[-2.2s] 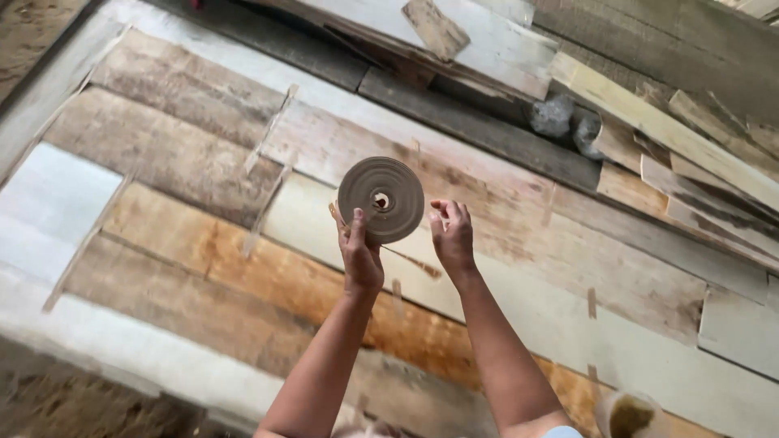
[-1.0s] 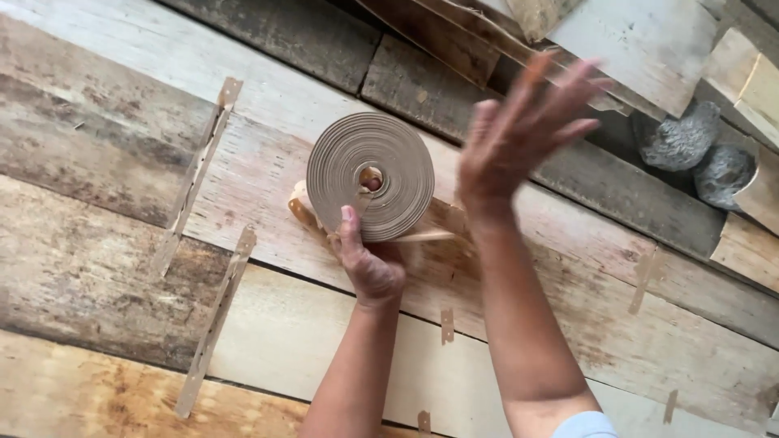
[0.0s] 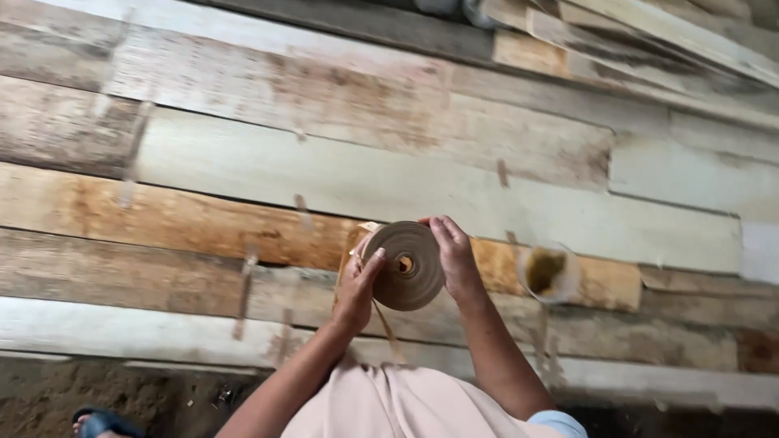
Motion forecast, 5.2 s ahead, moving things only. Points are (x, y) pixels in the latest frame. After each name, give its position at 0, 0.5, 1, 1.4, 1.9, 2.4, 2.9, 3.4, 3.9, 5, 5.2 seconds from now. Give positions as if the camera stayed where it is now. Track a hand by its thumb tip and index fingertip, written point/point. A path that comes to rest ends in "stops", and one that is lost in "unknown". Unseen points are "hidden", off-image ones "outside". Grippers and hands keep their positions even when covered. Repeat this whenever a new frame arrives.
roll of brown paper tape: (405, 264) (483, 282) (548, 272) (644, 292) (727, 267) (699, 250) (762, 274) stops
clear plastic cup with yellow sponge: (548, 271) (521, 254) (614, 269) (711, 300) (734, 311) stops
strip of perforated brown tape: (352, 242) (439, 287) (508, 269) (609, 266) (680, 243) (742, 250) (715, 293) (699, 326) (687, 326) (631, 304) (632, 303)
left hand: (383, 252)/(374, 229) (478, 279)/(450, 262) (539, 269)/(514, 250) (647, 280)/(622, 254) (723, 253)/(694, 230) (764, 264)/(752, 261) (721, 303)/(733, 299) (640, 332)/(650, 340) (631, 344)/(646, 336) (618, 315)/(623, 323) (634, 330)/(631, 334)
right hand: (430, 219)/(417, 222) (496, 284)/(507, 269) (581, 283)/(586, 281) (672, 301)/(681, 301) (769, 252)/(741, 245) (737, 256)/(770, 261) (755, 279)/(746, 273) (718, 332)/(703, 329) (725, 344)/(711, 347) (703, 298)/(695, 295) (701, 333)/(695, 326)

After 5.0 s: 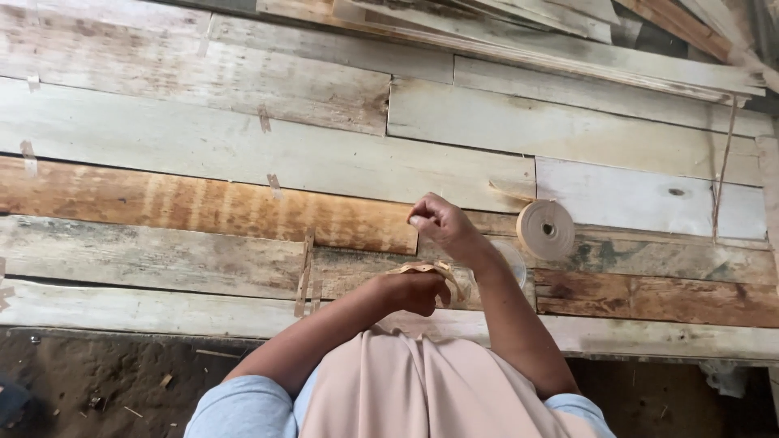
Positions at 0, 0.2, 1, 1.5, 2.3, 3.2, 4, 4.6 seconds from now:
strip of perforated brown tape: (426, 268) (421, 265) (397, 255) (499, 197) (508, 200) (531, 192) (476, 198) (459, 210)
left hand: (417, 281)/(412, 286) (417, 292)/(429, 301) (419, 291)/(426, 296) (441, 272)/(450, 229) (446, 225)/(458, 170) (371, 180)/(365, 171) (479, 193)/(474, 157) (465, 172)/(509, 134)
right hand: (411, 234)/(408, 233) (402, 269)/(402, 264) (404, 251)/(406, 251) (547, 168)/(551, 169) (549, 177)/(554, 178) (573, 183)/(574, 182) (479, 200)/(480, 199) (454, 224)/(450, 218)

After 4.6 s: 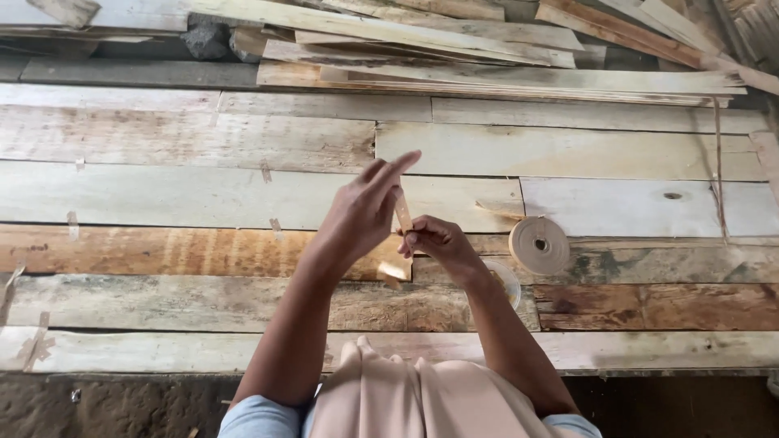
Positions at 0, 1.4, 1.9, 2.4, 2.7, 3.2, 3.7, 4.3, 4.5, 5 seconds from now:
strip of perforated brown tape: (404, 225) (529, 312) (457, 239) (403, 207) (347, 177) (352, 181) (355, 185) (355, 190) (356, 187) (354, 177)
left hand: (395, 189)/(422, 152) (465, 254)/(466, 249) (441, 189)/(452, 183) (396, 174)/(410, 154) (335, 134)/(339, 128) (332, 179)/(336, 158) (337, 192)/(337, 167) (355, 135)/(356, 134) (357, 135)/(360, 134) (355, 135)/(352, 111)
right hand: (409, 240)/(406, 236) (456, 294)/(479, 272) (449, 302)/(476, 282) (399, 236)/(404, 229) (351, 202)/(351, 202) (353, 186)/(356, 184) (354, 185)/(356, 184) (355, 178)/(355, 183) stops

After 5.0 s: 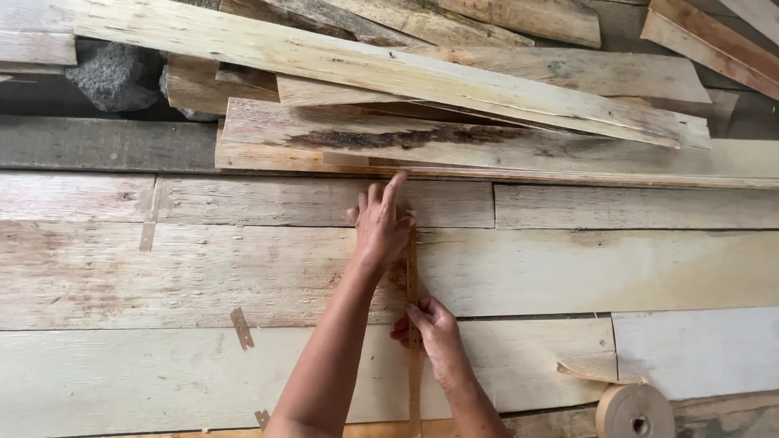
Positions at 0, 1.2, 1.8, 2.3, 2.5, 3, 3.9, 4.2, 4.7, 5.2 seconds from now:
strip of perforated brown tape: (414, 310) (413, 311) (420, 324) (422, 327) (423, 325) (422, 323) (417, 294) (423, 247) stops
left hand: (406, 216)/(403, 177) (421, 239)/(420, 208) (425, 267)/(422, 240) (427, 289)/(422, 241) (427, 287)/(425, 255) (425, 306)/(426, 273) (426, 332)/(424, 274) (426, 330)/(429, 266) (429, 327)/(424, 250) (428, 323)/(421, 242)
right hand: (411, 307)/(410, 313) (411, 330)/(409, 336) (418, 334)/(417, 340) (421, 339)/(421, 344) (424, 344)/(423, 351) (418, 341)/(417, 355) (419, 336)/(417, 347) (453, 271)/(460, 275) (412, 210)/(458, 199) (405, 212)/(456, 195)

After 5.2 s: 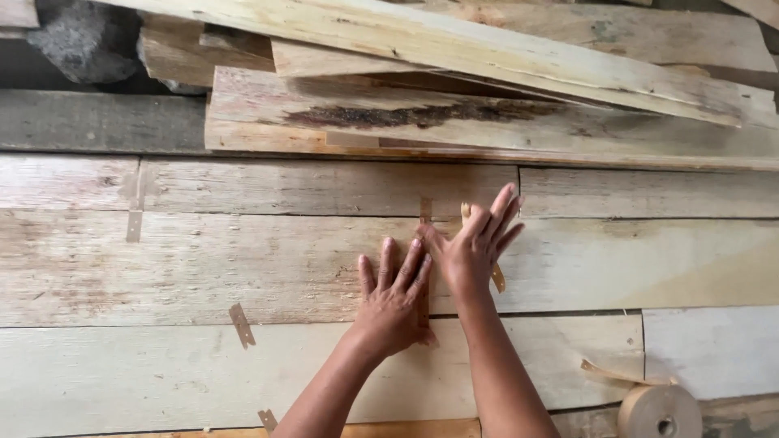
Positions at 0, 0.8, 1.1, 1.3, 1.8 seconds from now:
left hand: (432, 348)/(427, 258) (434, 348)/(384, 279) (431, 361)/(385, 281) (420, 339)/(392, 277) (502, 253)/(473, 208)
right hand: (412, 225)/(468, 209) (410, 288)/(465, 260) (411, 332)/(462, 300) (413, 352)/(461, 325) (513, 402)/(521, 387)

